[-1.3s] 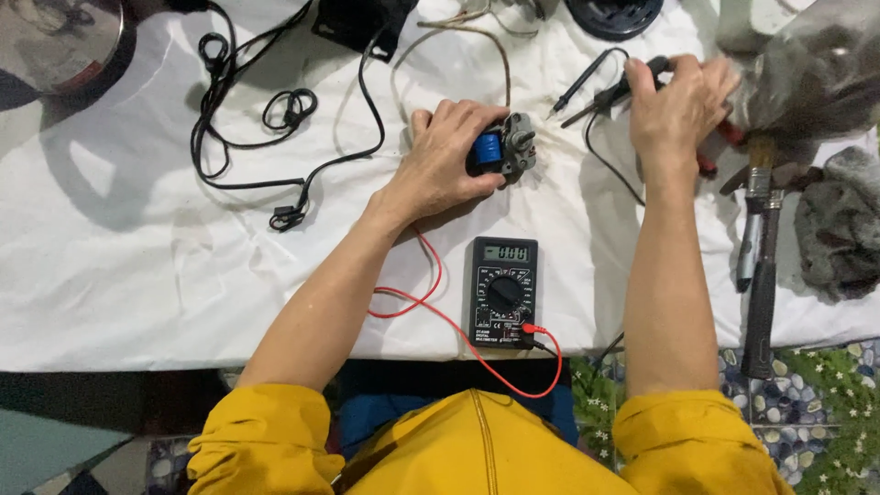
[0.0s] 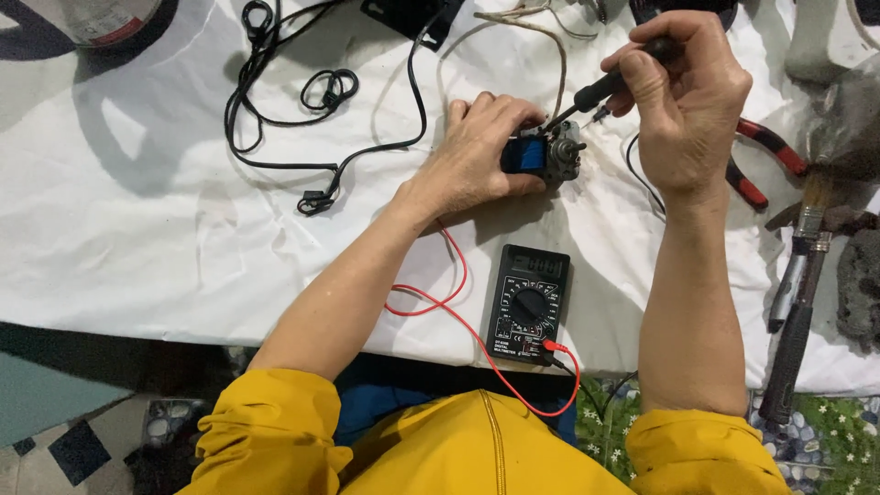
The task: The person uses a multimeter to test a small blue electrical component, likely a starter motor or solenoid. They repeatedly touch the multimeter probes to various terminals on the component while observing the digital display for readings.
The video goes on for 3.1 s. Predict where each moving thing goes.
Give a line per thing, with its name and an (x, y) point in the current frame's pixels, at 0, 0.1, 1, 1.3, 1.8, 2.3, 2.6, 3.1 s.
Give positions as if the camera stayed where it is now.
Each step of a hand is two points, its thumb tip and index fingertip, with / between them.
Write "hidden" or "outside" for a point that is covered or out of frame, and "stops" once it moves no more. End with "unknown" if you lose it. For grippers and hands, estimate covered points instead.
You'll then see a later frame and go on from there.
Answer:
black-handled soldering iron: (605, 87) (604, 87) (608, 88) (603, 92) (602, 96) (601, 96) (600, 98) (595, 104)
right hand: (627, 44)/(637, 39) (628, 48)/(638, 40) (630, 48)/(644, 40) (619, 57)/(630, 46) (611, 68)/(623, 61) (611, 66)/(621, 60) (621, 92)/(607, 72) (613, 101)/(601, 84)

